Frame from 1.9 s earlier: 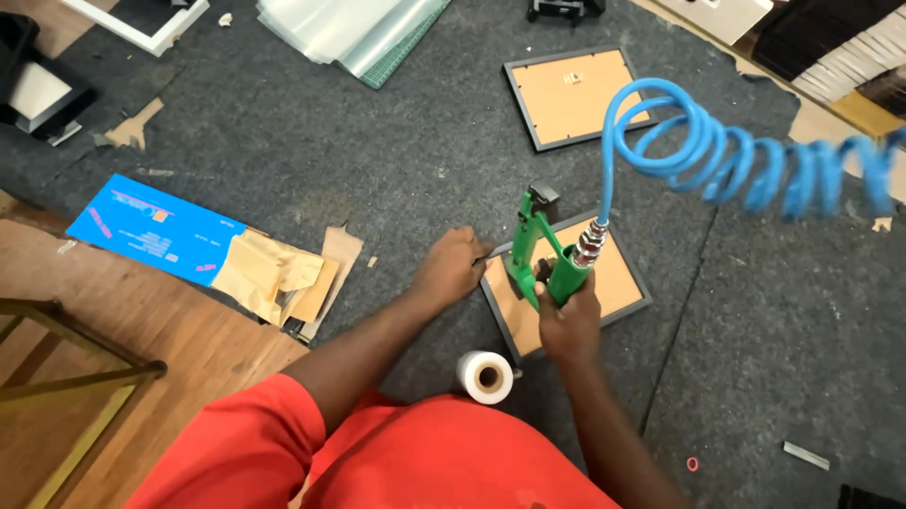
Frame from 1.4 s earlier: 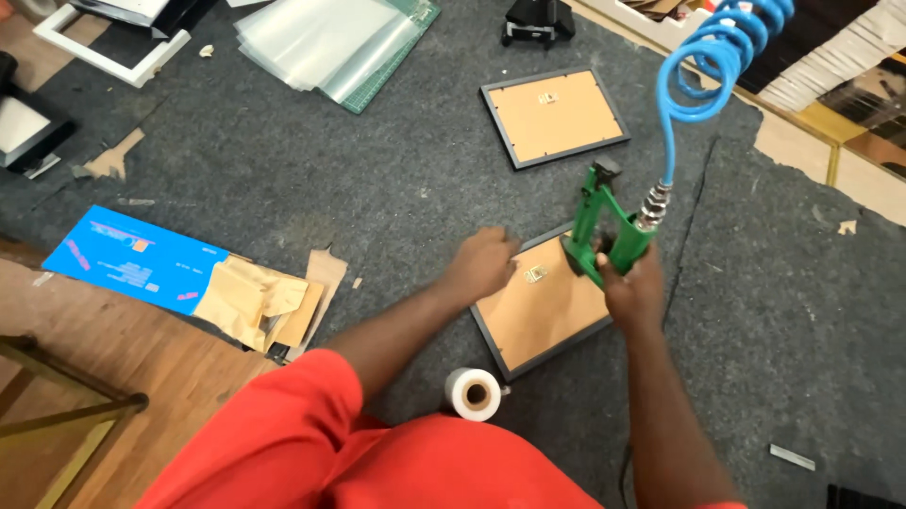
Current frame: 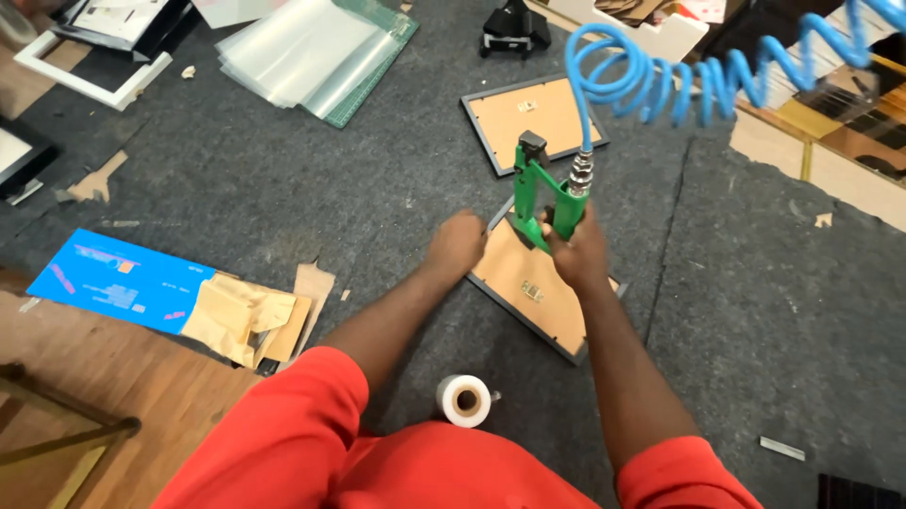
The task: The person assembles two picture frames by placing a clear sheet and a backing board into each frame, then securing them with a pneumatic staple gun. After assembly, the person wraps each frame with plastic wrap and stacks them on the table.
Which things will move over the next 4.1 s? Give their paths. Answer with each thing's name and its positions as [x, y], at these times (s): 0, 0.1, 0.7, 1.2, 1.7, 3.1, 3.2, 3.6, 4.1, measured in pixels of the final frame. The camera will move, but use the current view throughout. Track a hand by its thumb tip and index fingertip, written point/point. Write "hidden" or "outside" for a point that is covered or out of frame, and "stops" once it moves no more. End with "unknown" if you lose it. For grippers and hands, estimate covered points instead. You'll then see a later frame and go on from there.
green pneumatic staple gun: [546, 198] [551, 199] [567, 271] [589, 245] [649, 236] [666, 318] stops
black picture frame with brown backing: [544, 280] [546, 281] [564, 297] [574, 297] [574, 292] [457, 251] [463, 235] [550, 238] [539, 260]
black picture frame with brown backing: [532, 122] [532, 122] [532, 122] [532, 122] [532, 122] [556, 102] [577, 102] [647, 141] [651, 128]
left hand: [490, 234]/[484, 233] [473, 240]/[481, 233] [504, 312]/[503, 268] [503, 252]/[511, 243] [503, 247]/[509, 238] [398, 211]/[389, 230] [398, 197]/[392, 215] [489, 197]/[482, 199] [486, 216]/[475, 228]
right hand: [542, 228]/[562, 203] [543, 229]/[561, 205] [557, 301]/[575, 282] [574, 275]/[604, 253] [638, 257]/[664, 239] [544, 140]/[557, 133] [606, 129]/[611, 132] [733, 228]/[696, 208] [653, 145]/[664, 146]

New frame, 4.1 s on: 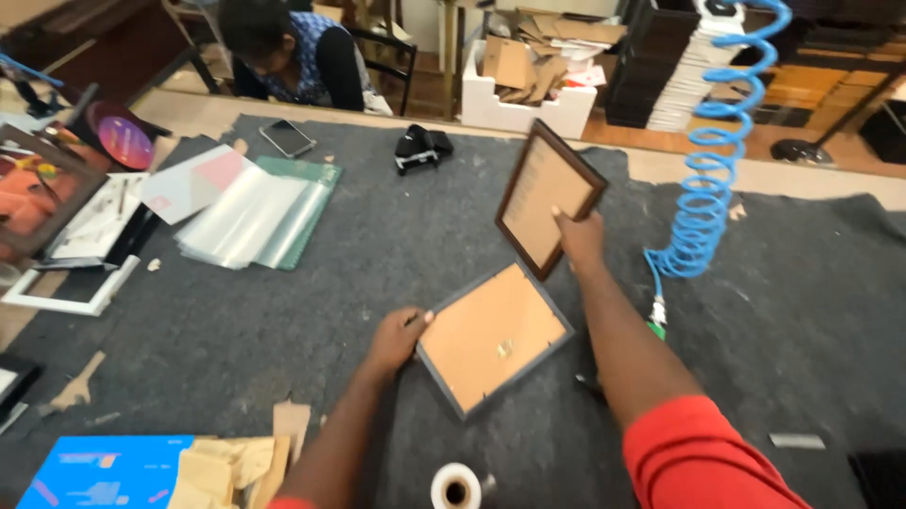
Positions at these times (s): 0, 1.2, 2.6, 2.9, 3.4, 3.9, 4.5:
black picture frame with brown backing: [493, 339] [466, 328] [471, 332] [469, 346] [518, 424] outside outside
black picture frame with brown backing: [549, 197] [492, 276] [476, 277] [475, 290] [529, 387] outside outside
left hand: [430, 316]/[427, 329] [408, 296]/[416, 273] [417, 342]/[412, 312] [416, 356]/[411, 326] [407, 437]/[405, 390] outside outside
right hand: [553, 210]/[565, 207] [519, 320]/[526, 292] [527, 345]/[526, 312] [517, 370]/[518, 341] [558, 452]/[562, 417] outside outside

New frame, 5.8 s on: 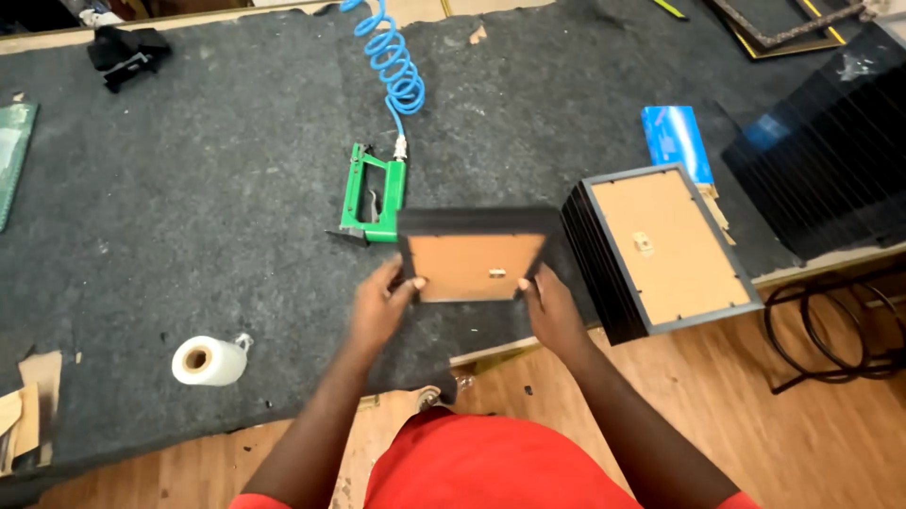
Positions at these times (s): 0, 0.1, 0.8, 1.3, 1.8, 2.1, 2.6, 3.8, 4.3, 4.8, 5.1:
black picture frame with brown backing: [476, 262] [482, 265] [610, 185] [739, 231] [732, 241] [717, 245] [710, 244] [729, 238] stops
black picture frame with brown backing: [478, 216] [489, 230] [579, 229] [646, 227] [626, 218] [615, 221] hidden hidden hidden hidden hidden
roll of clear plastic wrap: [208, 361] [208, 361] [208, 361] [208, 361] [208, 361] [208, 361] [208, 361] [208, 361] [208, 361] [307, 306] [485, 277]
left hand: [419, 282]/[406, 256] [423, 288]/[413, 257] [527, 247]/[497, 214] [684, 248]/[640, 223] [661, 252]/[619, 231] [658, 256]/[614, 236] [624, 206]/[606, 191] [597, 260]/[597, 257] [330, 306]/[292, 299] [313, 313]/[285, 292] [472, 281]/[460, 256]
right hand: [524, 281]/[520, 257] [524, 284]/[519, 267] [674, 221]/[664, 220] [777, 233]/[756, 229] [761, 229]/[743, 225] [745, 234]/[728, 228] [722, 207]/[701, 192] [736, 229]/[699, 238] [790, 138]/[751, 155] [758, 201]/[723, 209] [578, 331]/[585, 279]

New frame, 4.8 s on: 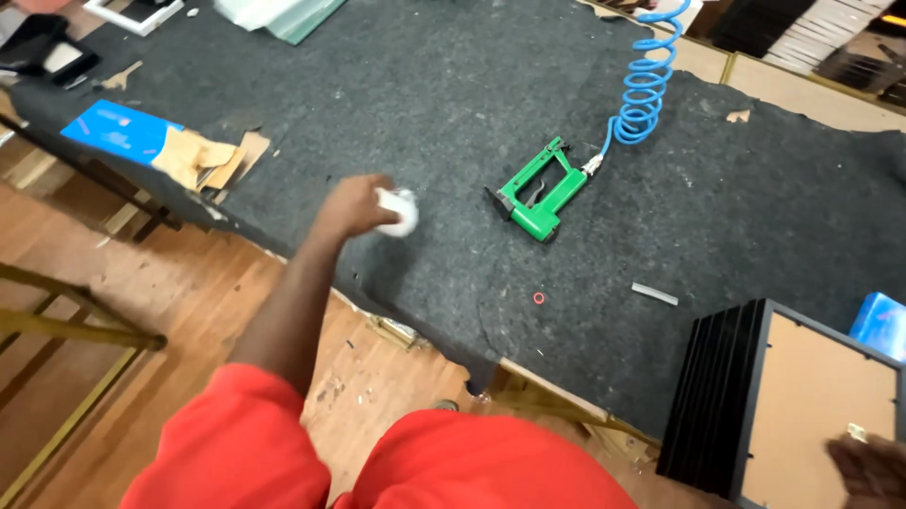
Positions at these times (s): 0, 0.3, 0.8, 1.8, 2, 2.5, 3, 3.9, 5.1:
roll of clear plastic wrap: [396, 212] [541, 282] [703, 483] outside outside outside outside outside outside
left hand: [396, 219]/[391, 190] [529, 278]/[536, 253] [656, 427]/[643, 432] [631, 341]/[635, 344] [744, 350]/[750, 319] [677, 458]/outside [686, 464]/outside [671, 483]/outside [673, 483]/outside
right hand: [903, 454]/[850, 432] [587, 394]/[631, 356] [670, 486]/[773, 487] outside outside outside outside/[685, 506] outside outside

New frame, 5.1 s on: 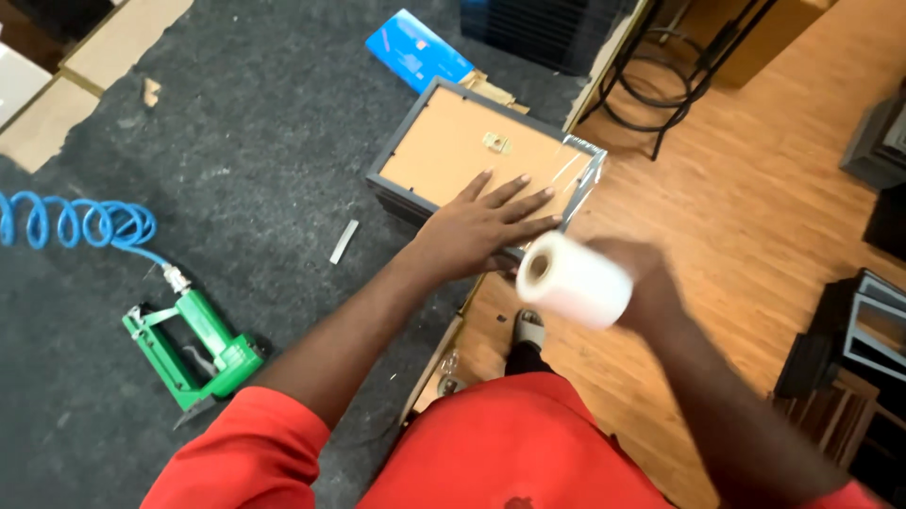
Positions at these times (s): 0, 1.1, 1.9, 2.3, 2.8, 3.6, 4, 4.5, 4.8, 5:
black picture frame with brown backing: [488, 167] [488, 167] [488, 167] [488, 167] [488, 167] [488, 167] [488, 167] [489, 187] stops
stack of black picture frames: [486, 175] [486, 175] [486, 175] [486, 175] [486, 175] [486, 175] [486, 175] [487, 195] stops
roll of clear plastic wrap: [573, 280] [507, 298] [593, 103] [575, 211] [520, 307] [686, 311] [703, 239] [577, 90] [551, 79] [552, 87]
left hand: [509, 281]/[555, 221] [490, 259]/[530, 224] [491, 251]/[518, 154] [500, 268]/[542, 216] [499, 271]/[530, 228] [499, 271]/[534, 224] [491, 307]/[496, 264] [547, 308]/[546, 300] [560, 284]/[553, 261] [543, 286]/[533, 266]
right hand: [569, 292]/[576, 255] [506, 284]/[499, 262] [609, 90]/[623, 80] [577, 187]/[567, 193] [529, 310]/[523, 291] [636, 249]/[605, 238] [733, 223]/[716, 207] [591, 84]/[578, 67] [551, 70]/[551, 72] [479, 28]/[473, 28]

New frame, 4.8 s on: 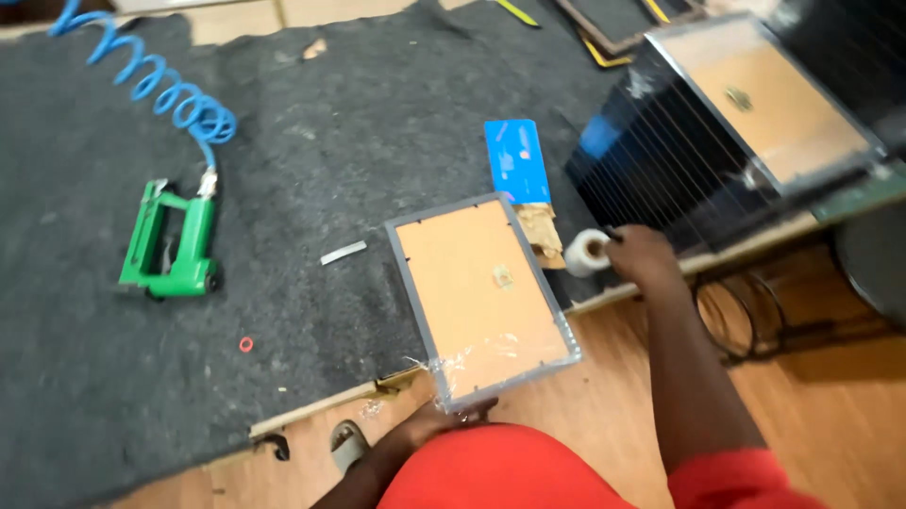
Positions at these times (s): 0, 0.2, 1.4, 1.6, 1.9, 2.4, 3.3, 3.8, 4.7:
black picture frame with brown backing: [481, 297] [475, 294] [505, 324] [501, 331] [492, 331] [483, 326] [475, 323] [476, 336] [476, 336]
stack of black picture frames: [481, 301] [476, 296] [504, 331] [498, 340] [489, 341] [481, 337] [472, 329] [474, 341] [474, 341]
roll of clear plastic wrap: [589, 252] [584, 259] [584, 259] [584, 259] [584, 259] [584, 259] [584, 259] [585, 256] [613, 375]
left hand: [474, 420]/[488, 395] [454, 410]/[465, 386] [411, 238]/[451, 264] [431, 237]/[459, 259] [418, 210]/[448, 231] [425, 218]/[460, 232] [393, 306]/[364, 270] [380, 366]/[340, 322] [600, 392]/[619, 370]
right hand: [595, 245]/[598, 246] [549, 175]/[550, 171] [601, 399]/[574, 365] [580, 420]/[558, 379] [613, 410]/[578, 362] [600, 376]/[570, 339] [602, 374]/[581, 366] [590, 249]/[595, 255] [597, 355]/[609, 325]

